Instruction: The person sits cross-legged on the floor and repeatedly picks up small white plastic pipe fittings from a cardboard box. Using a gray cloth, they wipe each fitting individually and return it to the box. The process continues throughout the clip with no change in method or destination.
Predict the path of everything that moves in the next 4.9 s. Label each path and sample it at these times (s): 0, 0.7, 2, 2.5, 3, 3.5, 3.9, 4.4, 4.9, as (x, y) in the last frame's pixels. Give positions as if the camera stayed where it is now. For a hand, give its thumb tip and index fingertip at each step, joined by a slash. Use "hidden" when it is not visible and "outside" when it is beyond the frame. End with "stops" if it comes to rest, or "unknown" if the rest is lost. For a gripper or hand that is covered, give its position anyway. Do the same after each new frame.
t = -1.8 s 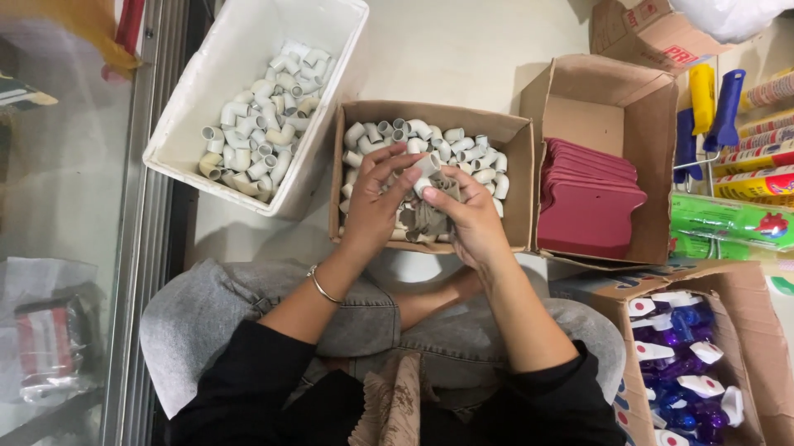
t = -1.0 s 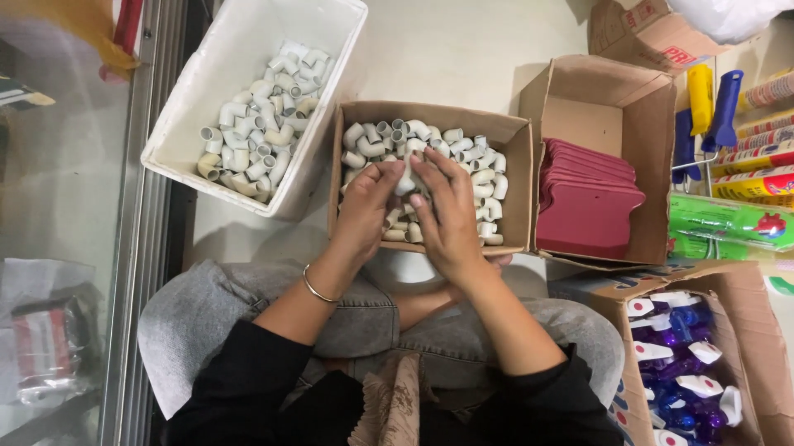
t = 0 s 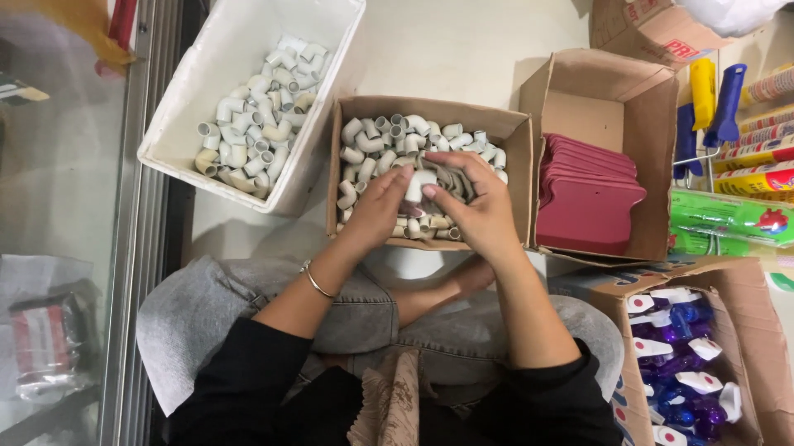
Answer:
gray cloth: (449, 181) (422, 198) (423, 179) (434, 213) (441, 209) (445, 182) (437, 165) (451, 182) (449, 193)
white plastic elbow fitting: hidden hidden (392, 160) (419, 170) (418, 166) (418, 153) (419, 184) (430, 168) hidden
left hand: (415, 169)/(432, 179) (294, 129)/(325, 125) (382, 146)/(384, 162) (417, 176)/(412, 151) (407, 163)/(413, 144) (427, 183)/(420, 163) (428, 192)/(421, 174) (426, 184)/(418, 164) (248, 124)/(298, 111)
right hand: (423, 192)/(429, 158) (415, 225)/(411, 189) (412, 181)/(400, 178) (424, 194)/(423, 176) (444, 169)/(431, 168) (434, 172)/(436, 152) (416, 191)/(414, 167) (433, 188)/(444, 142) (435, 172)/(446, 159)

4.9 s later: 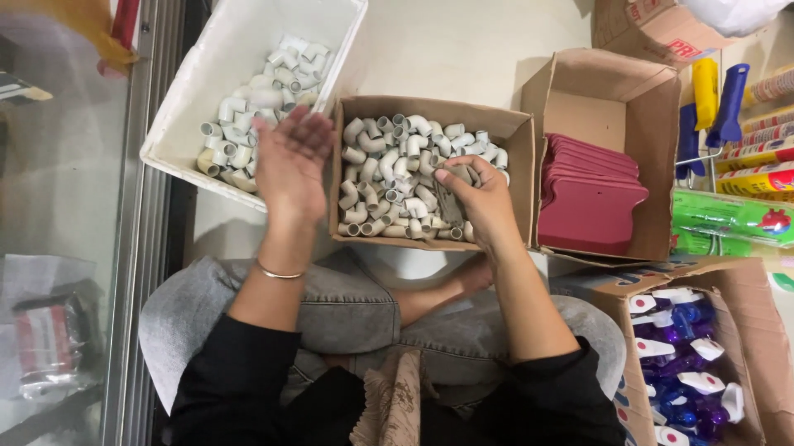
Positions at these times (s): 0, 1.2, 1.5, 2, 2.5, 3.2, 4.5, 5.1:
gray cloth: (453, 195) (412, 184) (431, 192) (462, 221) (436, 190) (453, 189) (418, 153) (446, 189)
white plastic elbow fitting: hidden (406, 181) (419, 183) (438, 187) (422, 166) (432, 179) hidden hidden
left hand: (253, 123)/(303, 111) (407, 189)/(404, 181) (421, 192)/(416, 170) (440, 193)/(435, 167) (423, 178)/(421, 167) (419, 176)/(426, 169) (337, 127)/(330, 114) (365, 139)/(365, 130)
right hand: (440, 173)/(450, 160) (423, 199)/(405, 171) (435, 172)/(419, 153) (447, 192)/(427, 179) (428, 196)/(435, 172) (425, 191)/(441, 170) (407, 150)/(407, 133) (422, 209)/(409, 197)

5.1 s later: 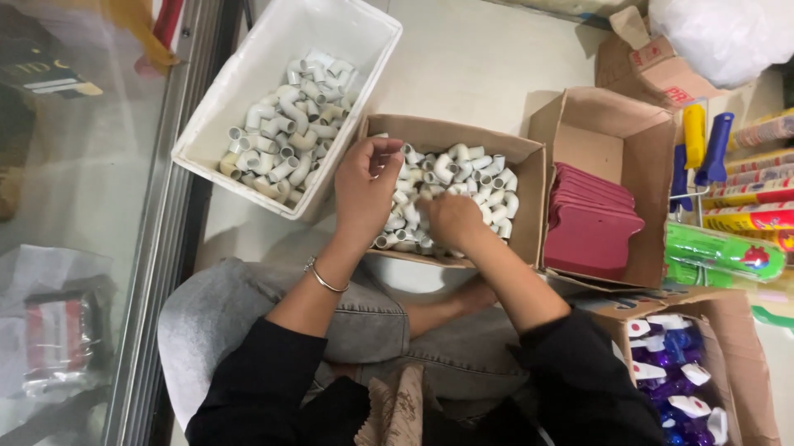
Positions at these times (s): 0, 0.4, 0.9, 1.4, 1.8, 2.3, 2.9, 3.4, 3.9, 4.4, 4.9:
gray cloth: (466, 207) (485, 233) (486, 219) (505, 215) (490, 194) (483, 184) (504, 195) (455, 200) (461, 204) (472, 210) (473, 212)
white plastic elbow fitting: hidden hidden (452, 206) (444, 198) (469, 214) (465, 207) (467, 199) (456, 196) (446, 193) (450, 200) (454, 208)
left hand: (399, 155)/(399, 147) (445, 200)/(439, 190) (456, 205)/(443, 198) (443, 181)/(438, 192) (470, 205)/(471, 202) (469, 202)/(465, 195) (462, 197)/(452, 187) (433, 176)/(438, 187) (446, 178)/(456, 196) (459, 190)/(464, 182) (465, 195)/(458, 195)
right hand: (437, 225)/(425, 212) (470, 244)/(469, 214) (468, 234)/(473, 197) (526, 193)/(493, 174) (473, 210)/(497, 167) (474, 203)/(498, 178) (510, 188)/(503, 167) (445, 208)/(439, 182) (441, 217)/(453, 176) (457, 216)/(477, 203) (458, 209)/(467, 207)

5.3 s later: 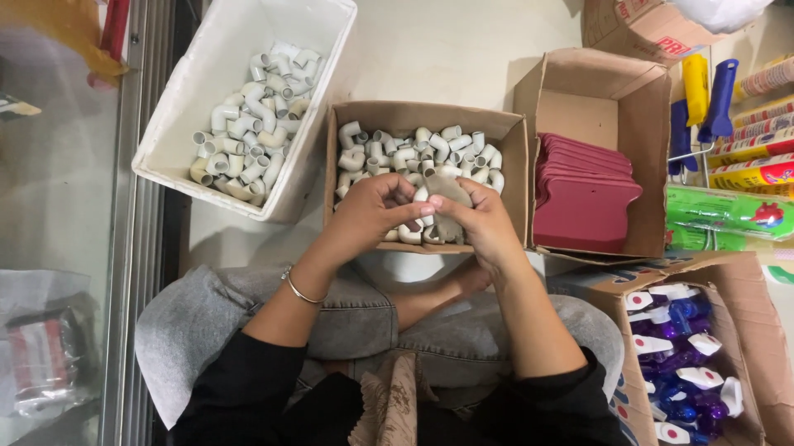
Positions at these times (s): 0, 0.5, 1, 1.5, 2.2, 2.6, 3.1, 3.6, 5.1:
gray cloth: (448, 201) (443, 198) (437, 196) (435, 189) (460, 189) (463, 187) (416, 189) (459, 189) (468, 195)
white plastic elbow fitting: (423, 201) (424, 183) (416, 174) (382, 150) (341, 130) hidden hidden hidden hidden
left hand: (431, 211)/(419, 204) (429, 199)/(423, 172) (424, 190)/(409, 173) (387, 159)/(387, 161) (344, 135)/(331, 123) (370, 215)/(376, 204) (410, 188)/(408, 176) (432, 190)/(430, 167) (426, 179)/(413, 150)
right hand: (428, 198)/(435, 193) (441, 189)/(435, 169) (433, 193)/(430, 165) (444, 185)/(439, 165) (460, 167)/(461, 164) (459, 172)/(464, 154) (412, 197)/(409, 167) (477, 159)/(449, 152) (443, 190)/(451, 166)

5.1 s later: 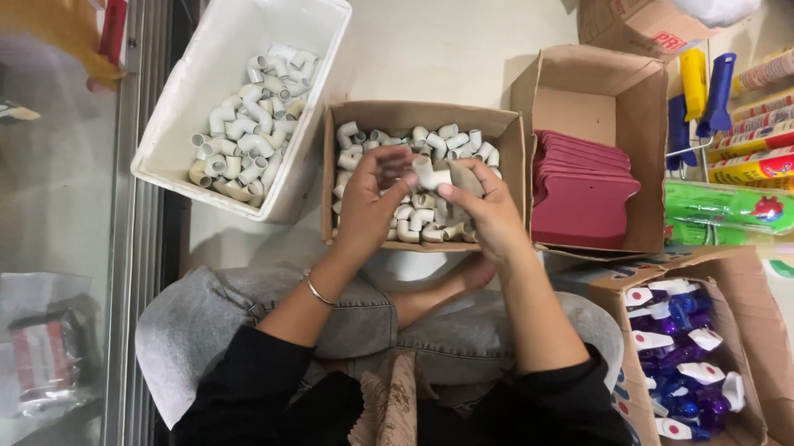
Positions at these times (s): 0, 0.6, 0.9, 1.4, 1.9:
gray cloth: (462, 192) (443, 186) (451, 194) (459, 189) (473, 193)
white plastic elbow fitting: (431, 175) (414, 179) (421, 176) (414, 175) (349, 120)
left hand: (419, 177)/(406, 148) (411, 184)/(404, 176) (417, 181)/(411, 171) (418, 189)/(400, 160) (342, 138)/(341, 124)
right hand: (437, 187)/(445, 164) (433, 193)/(427, 183) (457, 172)/(443, 163) (462, 172)/(453, 165) (459, 178)/(451, 164)

